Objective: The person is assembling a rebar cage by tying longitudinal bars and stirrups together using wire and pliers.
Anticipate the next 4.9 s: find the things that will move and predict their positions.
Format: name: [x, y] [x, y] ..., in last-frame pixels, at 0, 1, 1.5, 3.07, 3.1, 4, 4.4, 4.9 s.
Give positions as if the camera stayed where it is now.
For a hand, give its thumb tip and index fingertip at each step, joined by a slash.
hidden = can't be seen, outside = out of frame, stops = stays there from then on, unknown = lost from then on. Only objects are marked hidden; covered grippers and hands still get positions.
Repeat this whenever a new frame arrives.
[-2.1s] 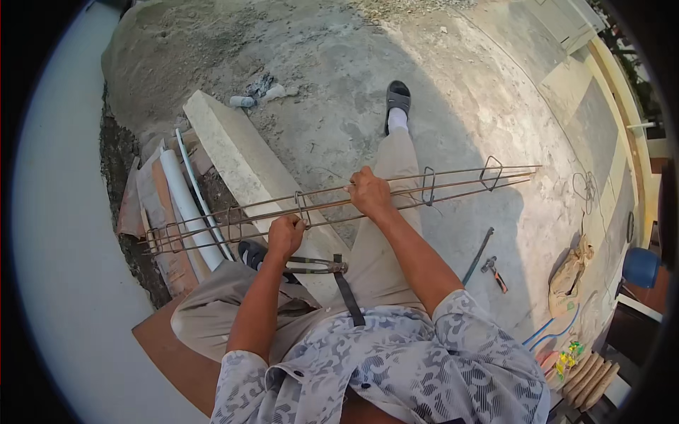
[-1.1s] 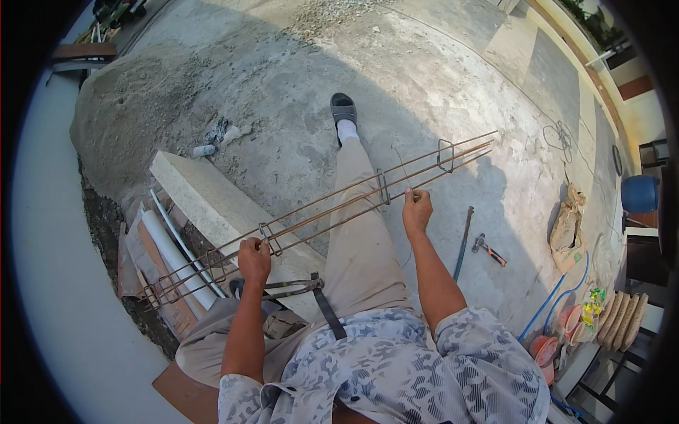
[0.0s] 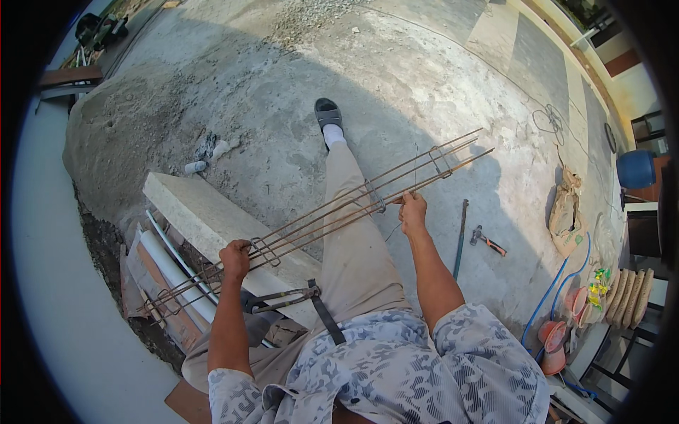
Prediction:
thin tie wire: [395, 231] [401, 236] hidden hidden hidden hidden hidden [378, 192]
left hand: [246, 248]/[248, 244] [290, 239]/[288, 246] [293, 234]/[284, 235] [286, 214]/[274, 233] [286, 214]/[274, 233] [286, 221]/[282, 231] [287, 222]/[282, 228] [295, 224]/[291, 224]
right hand: [406, 190]/[403, 194] [409, 193]/[407, 197] [391, 206]/[393, 211] [298, 245]/[300, 248] [297, 244]/[300, 247] [285, 245]/[288, 250] [285, 239]/[288, 242] [296, 211]/[300, 206]

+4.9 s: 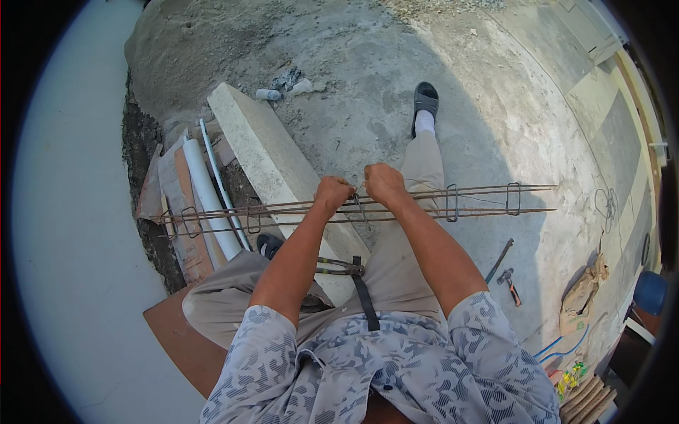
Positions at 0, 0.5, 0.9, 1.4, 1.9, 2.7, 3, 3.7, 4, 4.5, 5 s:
thin tie wire: [451, 198] [435, 183] [428, 171] [436, 166] [409, 163] [410, 163] [410, 173] [413, 170] [421, 184] [411, 166] [416, 169]
left hand: [355, 193]/[350, 191] [355, 198]/[352, 192] [355, 198]/[351, 195] [354, 194]/[350, 192] [354, 195]/[350, 190] [353, 191]/[349, 188] [356, 191]/[352, 187] [358, 197]/[356, 193] [357, 197]/[355, 194] [359, 192]/[358, 186] [344, 202]/[340, 192]
right hand: [364, 182]/[370, 178] [365, 187]/[370, 186] [363, 199]/[368, 199] [369, 198]/[369, 193] [370, 209]/[370, 200] [361, 208]/[365, 195] [366, 204]/[367, 199] [365, 171]/[364, 171] [371, 195]/[372, 195] [347, 275]/[349, 259] [354, 260]/[354, 252]

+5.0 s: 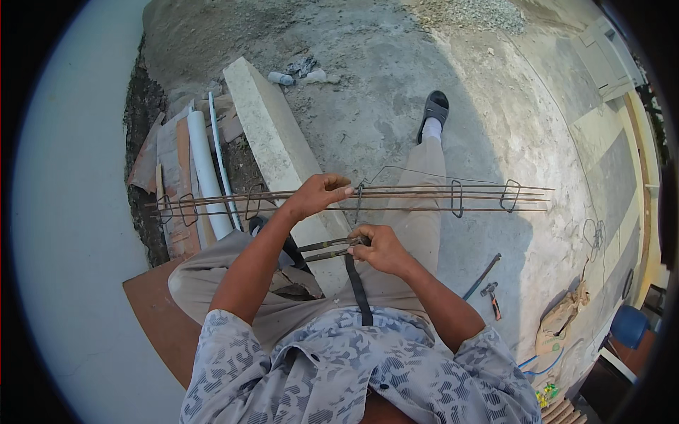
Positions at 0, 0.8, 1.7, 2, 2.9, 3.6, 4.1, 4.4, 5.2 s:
pincer pliers: [334, 248] [376, 208] [382, 239] [373, 241] [371, 222] [389, 160] [379, 156] [369, 155] [389, 189]
left hand: [350, 192]/[346, 182] [390, 221]/[386, 222] [354, 214]/[353, 182] [357, 210]/[353, 183] [339, 194]/[357, 184] [363, 199]/[351, 190] [370, 202]/[362, 188] stops
right hand: [352, 251]/[353, 243] [371, 235]/[383, 205] [391, 264]/[392, 255] [379, 264]/[379, 257] [374, 240]/[371, 232] [412, 165]/[402, 153] [393, 147]/[376, 147] [380, 145]/[367, 149] [398, 201]/[422, 187]

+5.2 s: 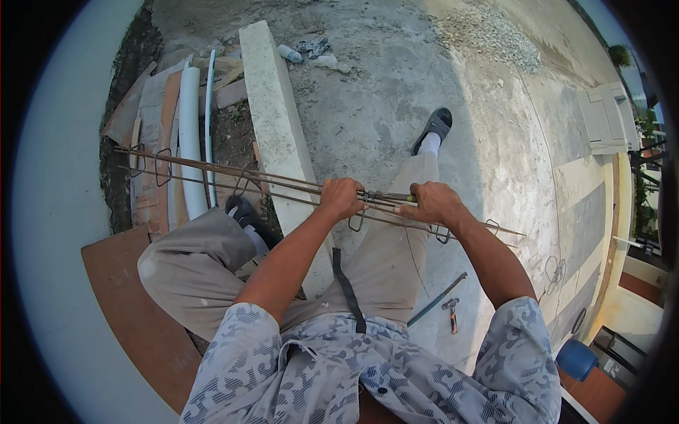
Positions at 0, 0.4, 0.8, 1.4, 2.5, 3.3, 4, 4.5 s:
pincer pliers: [393, 198] [392, 192] [407, 195] [409, 177] [376, 190] [371, 224] [328, 219] [312, 225]
thin tie wire: [411, 249] [411, 249] [429, 214] [458, 145] [472, 155] [417, 221] [360, 280] [455, 223]
left hand: [365, 209]/[360, 193] [366, 208]/[363, 181] [408, 199]/[410, 182] [412, 190]/[411, 170] [419, 176]/[412, 173] [356, 233]/[360, 218] [318, 243]/[338, 210] [299, 235]/[311, 212]
right hand: [398, 212]/[421, 202] [394, 209]/[422, 200] [423, 208]/[428, 195] [419, 162]/[417, 150] [425, 168]/[427, 171] [385, 239]/[384, 219] [384, 245]/[377, 252] [435, 235]/[431, 236]

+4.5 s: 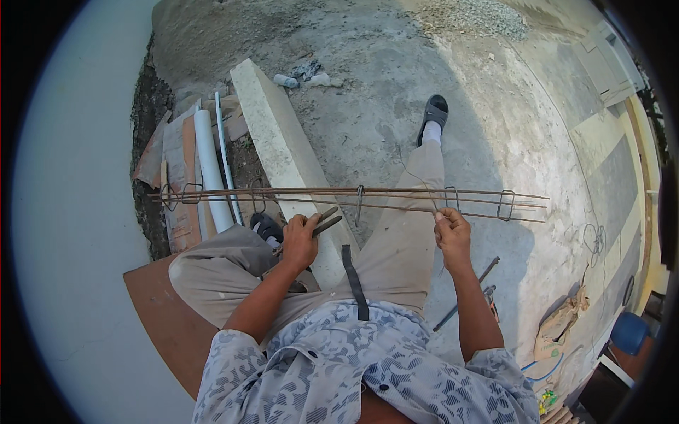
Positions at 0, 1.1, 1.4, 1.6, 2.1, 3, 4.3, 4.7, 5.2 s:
pincer pliers: [320, 225] [344, 233] stops
thin tie wire: [424, 188] [377, 226] [462, 195] [476, 193] [437, 207] [474, 155] [443, 177] [444, 178] [445, 191]
left hand: [312, 236]/[319, 214] [358, 198]/[364, 206] [359, 216]/[348, 200] [360, 218]/[350, 202] [355, 225]/[350, 207] [363, 215]/[354, 210] [357, 219]/[348, 213] stops
right hand: [436, 215]/[432, 217] [389, 249]/[390, 249] [455, 216]/[456, 216] [469, 211]/[471, 210] [443, 198]/[451, 190] [470, 174]/[477, 171] [468, 202]/[463, 178] [470, 207]/[463, 184] [460, 191]/[460, 189]

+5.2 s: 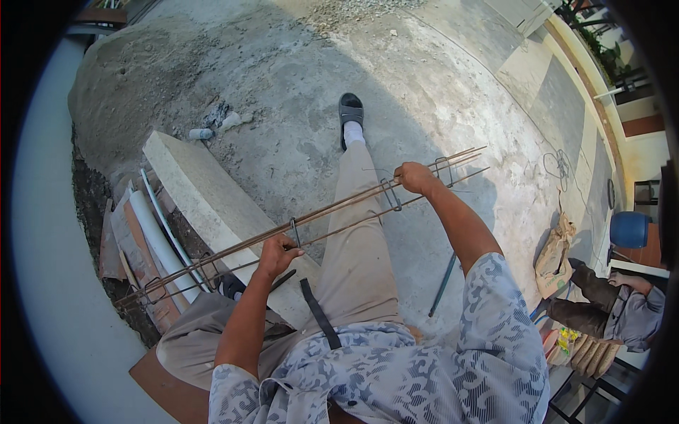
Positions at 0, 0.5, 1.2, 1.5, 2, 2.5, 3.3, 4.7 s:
thin tie wire: [382, 187] [378, 189] [384, 162] [385, 159] [385, 168] [380, 165] [344, 235] [305, 257]
right hand: [397, 182]/[398, 179] [392, 177]/[393, 178] [396, 172]/[400, 170] [397, 171]/[400, 170] [395, 178]/[398, 179] [392, 176]/[396, 175] [367, 251]/[360, 252] [309, 269]/[303, 276]

